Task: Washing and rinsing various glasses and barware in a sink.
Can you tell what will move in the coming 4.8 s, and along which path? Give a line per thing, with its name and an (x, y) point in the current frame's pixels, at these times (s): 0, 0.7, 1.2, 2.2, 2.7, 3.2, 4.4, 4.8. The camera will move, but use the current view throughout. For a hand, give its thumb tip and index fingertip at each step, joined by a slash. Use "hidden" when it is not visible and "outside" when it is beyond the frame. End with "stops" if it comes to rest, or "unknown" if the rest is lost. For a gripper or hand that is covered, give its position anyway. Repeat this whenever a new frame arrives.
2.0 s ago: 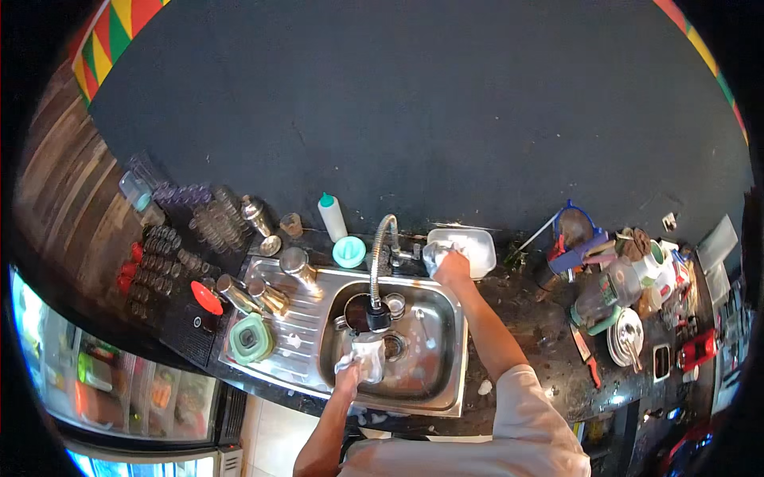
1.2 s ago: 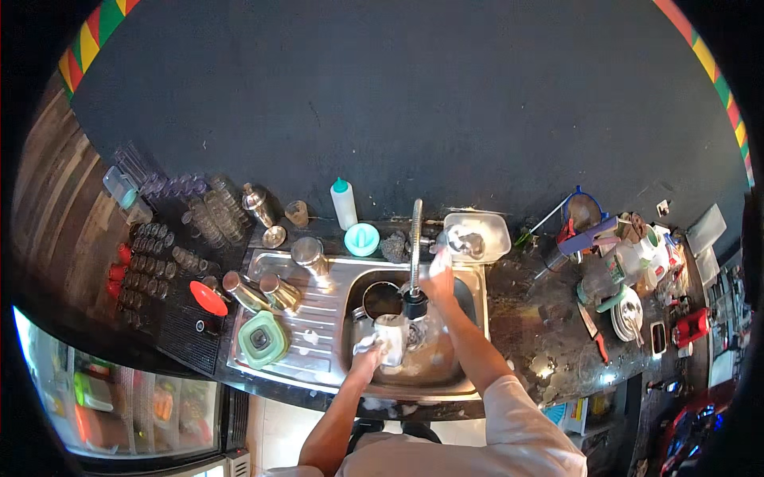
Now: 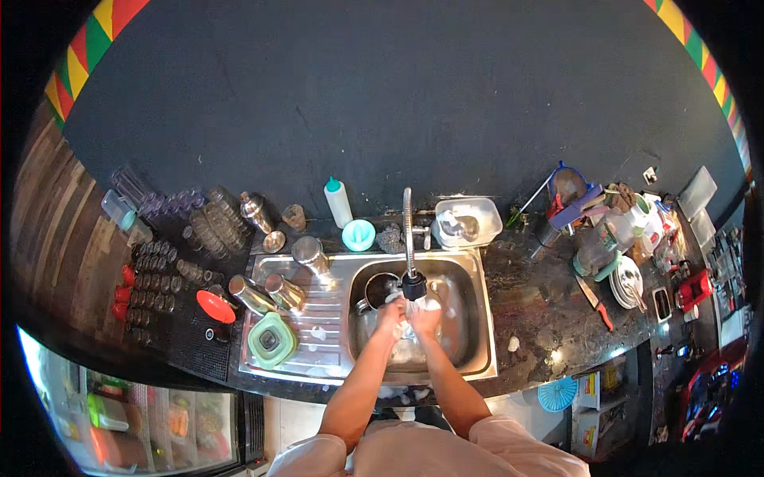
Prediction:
clear glass mug: (408, 317) (405, 320) (432, 308) (418, 312) (422, 318) (417, 311) (415, 316) (412, 320)
left hand: (403, 299)/(405, 300) (401, 301)/(409, 303) (418, 293)/(421, 301) (400, 290)/(403, 298) (402, 299)/(398, 312) (429, 313)/(418, 304) (387, 331)/(390, 314) (413, 335)/(406, 314)
right hand: (409, 302)/(410, 306) (416, 273)/(412, 280) (447, 299)/(445, 289) (417, 316)/(427, 288) (428, 309)/(416, 307) (434, 301)/(424, 309) (434, 299)/(432, 306) (430, 300)/(426, 310)

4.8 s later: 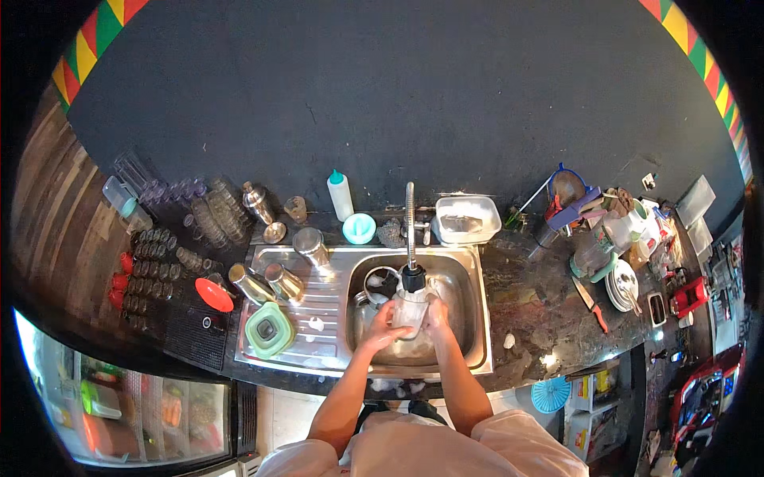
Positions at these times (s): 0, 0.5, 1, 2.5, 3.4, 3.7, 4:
left hand: (410, 328)/(404, 308) (410, 321)/(417, 321) (369, 320)/(383, 311) (401, 320)/(409, 318) (362, 323)/(370, 313) (365, 320)/(373, 310) (371, 321)/(378, 311)
right hand: (427, 295)/(423, 304) (425, 309)/(417, 314) (431, 292)/(431, 302) (418, 301)/(407, 304) (431, 293)/(428, 293) stops

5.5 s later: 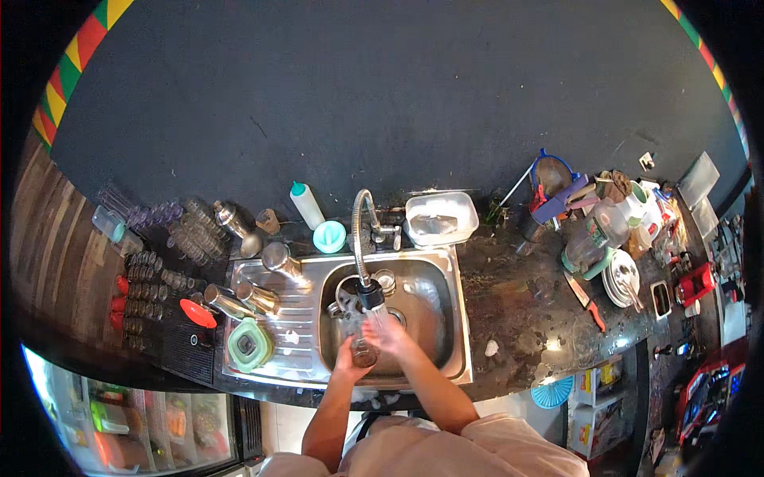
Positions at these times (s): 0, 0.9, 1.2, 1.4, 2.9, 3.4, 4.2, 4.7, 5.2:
clear glass mug: (363, 348) (394, 320) (380, 323) (374, 322) (370, 348) (241, 346) (186, 340) (177, 341) (163, 330)
left hand: (353, 334)/(369, 336) (406, 334)/(381, 312) (396, 333)/(369, 314) (393, 334)/(366, 314) (361, 332)/(376, 337) (228, 345)/(242, 331) (178, 350)/(198, 348) (187, 342)/(172, 347) (173, 331)/(159, 336)
right hand: (380, 310)/(370, 320) (440, 305)/(434, 306) (433, 317)/(426, 320) (436, 315)/(430, 317) (428, 292)/(423, 291) (423, 316)/(418, 314) (367, 327)/(366, 323) (371, 325)/(371, 323) (363, 354)/(366, 349)

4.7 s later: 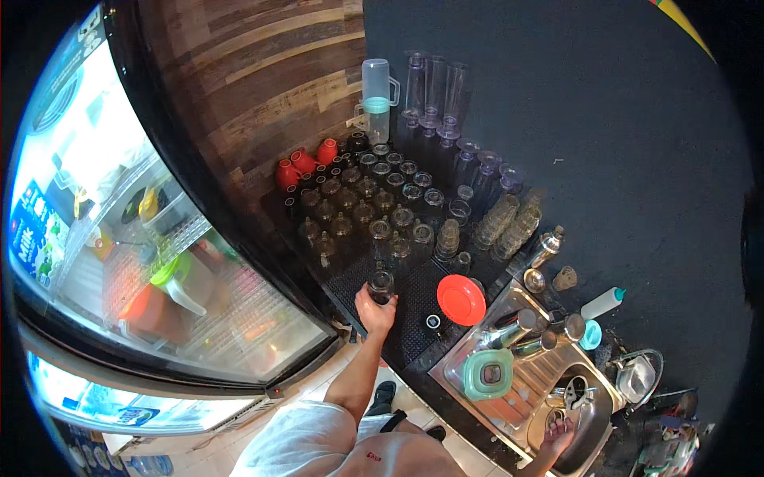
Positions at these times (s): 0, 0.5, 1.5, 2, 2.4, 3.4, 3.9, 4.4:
clear glass mug: (381, 285) (361, 251) hidden hidden hidden hidden hidden hidden
small cup: (588, 393) (588, 393) (588, 393) (588, 393) (584, 405) (606, 414) (575, 420) (583, 430)
left hand: (393, 297)/(367, 285) (373, 264)/(349, 252) (510, 408)/(511, 407) (545, 452)/(548, 446) (540, 449)/(545, 442) (575, 417)/(575, 404) (572, 414)/(571, 397) (577, 423)/(574, 419)
right hand: (570, 421)/(567, 418) (549, 437)/(549, 433) (564, 470)/(562, 468) (572, 415)/(584, 405) (564, 408)/(575, 398) (583, 416)/(592, 409) (564, 436)/(561, 435) (594, 404)/(595, 396)

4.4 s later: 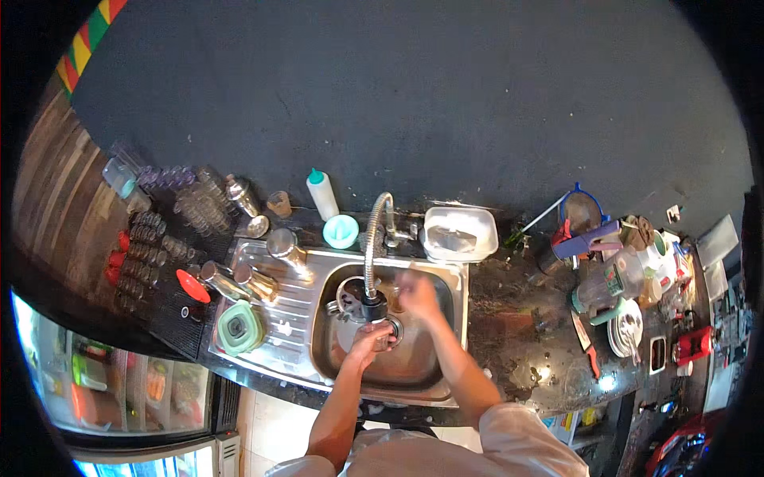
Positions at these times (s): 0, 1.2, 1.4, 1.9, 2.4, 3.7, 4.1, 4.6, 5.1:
grey scrubbing pad: (452, 238) (452, 238) (452, 238) (452, 238) (452, 238) (454, 227) (449, 230) (468, 241) (378, 345)
small cup: (383, 336) (369, 325) (369, 331) (381, 325) (385, 336) (352, 369) (343, 369) (348, 351) (351, 344)
left hand: (389, 328)/(389, 324) (383, 337)/(381, 314) (357, 340)/(354, 318) (397, 336)/(390, 312) (376, 327)/(388, 327) (363, 360)/(356, 355) (352, 360)/(344, 356) (346, 335)/(347, 336) (364, 333)/(368, 340)
right hand: (401, 295)/(401, 286) (410, 316)/(397, 316) (394, 307)/(380, 310) (426, 315)/(411, 313) (418, 327)/(406, 326) (446, 223)/(439, 212) (442, 231)/(443, 226) (478, 243)/(468, 229) (392, 336)/(385, 329)

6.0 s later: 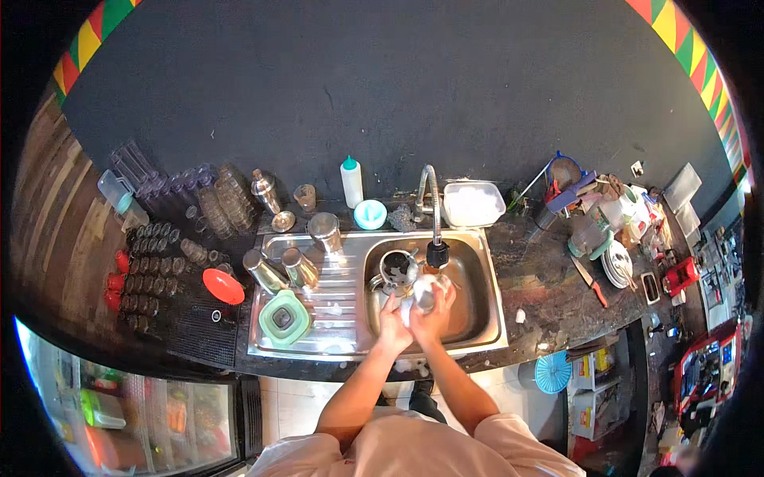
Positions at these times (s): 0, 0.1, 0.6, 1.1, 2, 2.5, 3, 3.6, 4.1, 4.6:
grey scrubbing pad: (423, 298) (423, 303) (432, 302) (427, 305) (428, 294) (429, 303) (430, 298) (438, 298) (431, 306) (430, 312)
left hand: (387, 293)/(416, 293) (393, 293)/(419, 292) (410, 304)/(423, 298) (404, 301)/(415, 295) (419, 312)/(424, 303) (416, 310)/(426, 304) (407, 295)/(420, 291) (407, 294)/(423, 290) (400, 302)/(413, 298) (414, 300)/(424, 304)
right hand: (417, 306)/(430, 287) (420, 305)/(434, 288) (436, 299)/(442, 294) (436, 297)/(434, 290) (423, 296)/(425, 287) (425, 297)/(426, 291) (421, 306)/(426, 290) (428, 299)/(440, 289) (426, 298)/(418, 288) (432, 314)/(436, 296)

